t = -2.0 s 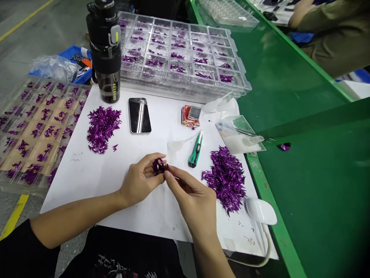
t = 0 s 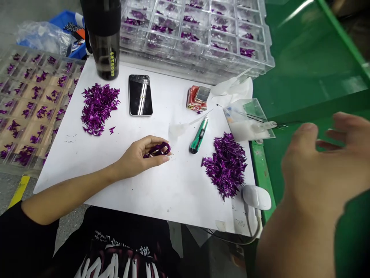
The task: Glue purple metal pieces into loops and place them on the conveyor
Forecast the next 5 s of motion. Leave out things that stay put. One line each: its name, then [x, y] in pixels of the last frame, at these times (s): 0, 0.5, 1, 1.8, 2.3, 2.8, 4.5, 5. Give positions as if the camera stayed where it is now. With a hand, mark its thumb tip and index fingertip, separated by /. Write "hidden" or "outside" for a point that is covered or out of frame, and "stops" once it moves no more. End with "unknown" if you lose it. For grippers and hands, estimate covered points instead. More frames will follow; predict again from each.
purple toy car shell: [158, 150] [161, 162] [161, 160] [162, 161] [160, 159] [154, 157] [157, 155] [157, 156]
thin metal needle tool: [267, 123] [235, 135] [198, 148] [185, 147] [184, 146] [342, 117] hidden hidden
white tissue: [234, 91] [234, 91] [234, 91] [234, 91] [234, 91] [234, 91] [172, 179] [165, 179]
left hand: [169, 160]/[168, 146] [157, 163]/[166, 157] [155, 161]/[164, 156] [155, 160]/[164, 157] [157, 159]/[163, 154] [158, 159]/[160, 155] [159, 160]/[161, 152] [157, 160]/[160, 152]

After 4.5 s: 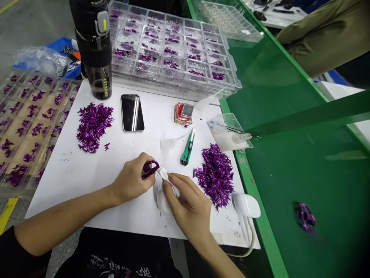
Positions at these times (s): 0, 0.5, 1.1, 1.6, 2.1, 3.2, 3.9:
purple toy car shell: [150, 168] [151, 169] [150, 169] [155, 168] [160, 177] [159, 182] outside
purple toy car shell: [305, 216] [305, 216] [305, 216] [305, 216] [305, 216] [305, 216] outside
white tissue: [165, 193] [159, 193] [192, 139] [212, 107] stops
left hand: [152, 174]/[153, 167] [150, 174]/[153, 167] [152, 173]/[152, 167] [161, 175]/[167, 162] [167, 186]/[170, 172] [169, 198]/[176, 177] [167, 196]/[178, 190]
right hand: [167, 181]/[160, 176] [155, 176]/[152, 174] unknown

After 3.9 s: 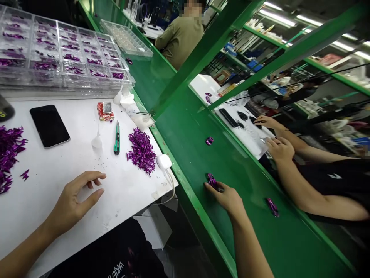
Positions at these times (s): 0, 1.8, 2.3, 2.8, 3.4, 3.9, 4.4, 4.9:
purple toy car shell: [212, 181] [58, 162] [59, 162] [58, 163] [60, 173] [59, 170] [51, 164] [53, 161]
white plastic glue bottle: [97, 143] [115, 173] [117, 173] [101, 154] [88, 137] stops
left hand: [100, 188]/[106, 178] [84, 165]/[83, 150] [85, 165]/[83, 149] [84, 163]/[82, 149] [79, 168]/[87, 152] [82, 168]/[85, 150] [81, 159]/[75, 155] [67, 152]/[79, 151]
right hand: [205, 173]/[214, 181] [101, 168]/[111, 179] [102, 172]/[113, 181] unknown

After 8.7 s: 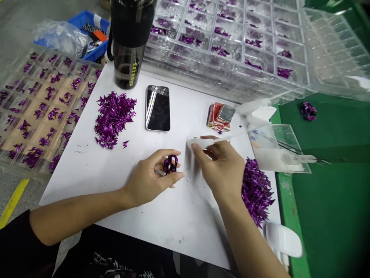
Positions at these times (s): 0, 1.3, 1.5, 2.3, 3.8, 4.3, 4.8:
purple toy car shell: [171, 164] [169, 162] [172, 166] [172, 166] [172, 176] stops
thin metal needle tool: hidden hidden hidden hidden [244, 182] [208, 176] [204, 171]
small purple metal piece: hidden [188, 163] [185, 162] [179, 163] hidden hidden hidden
left hand: [186, 176]/[181, 156] [185, 166]/[174, 148] [186, 171]/[177, 152] [181, 174]/[179, 157] [168, 181]/[179, 176] [171, 183]/[178, 174] [175, 183]/[176, 172]
right hand: [193, 142]/[201, 143] [183, 168]/[186, 160] [185, 167]/[184, 160] [177, 171]/[174, 163] [271, 178]/[283, 163] [224, 171]/[232, 166] [215, 169]/[221, 166]

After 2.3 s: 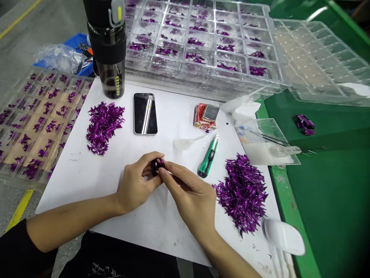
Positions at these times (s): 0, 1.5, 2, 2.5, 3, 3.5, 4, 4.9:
purple toy car shell: [157, 166] [154, 182] [154, 176] [151, 175] [168, 178] [215, 196] [228, 206] [180, 190]
thin metal needle tool: hidden [213, 174] [185, 172] [181, 168] [284, 213] outside outside [219, 210]
left hand: [166, 174]/[164, 158] [157, 182]/[166, 176] [159, 183]/[165, 173] [162, 183]/[162, 172] [164, 181]/[165, 173] [171, 183]/[166, 172] [173, 184]/[166, 172] [186, 206]/[184, 193]
right hand: [160, 170]/[158, 163] [233, 168]/[240, 154] [198, 166]/[204, 161] [191, 165]/[194, 162] unknown

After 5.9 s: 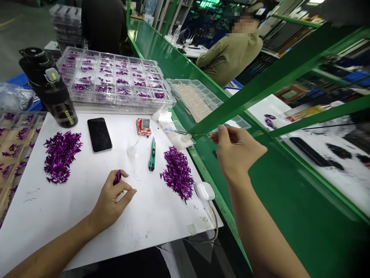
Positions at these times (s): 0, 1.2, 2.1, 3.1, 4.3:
purple toy car shell: [118, 179] [214, 175] outside hidden hidden
purple toy car shell: [201, 146] [201, 146] [153, 182] [114, 178] [114, 175]
white plastic glue bottle: [132, 151] [132, 151] [132, 151] [163, 182] hidden
left hand: [134, 188]/[134, 194] [144, 198]/[139, 175] [134, 189]/[131, 170] [124, 175]/[119, 159] [124, 176]/[118, 157]
right hand: [218, 125]/[217, 129] [193, 182]/[193, 177] [156, 194]/[155, 183] [147, 165]/[160, 180] unknown

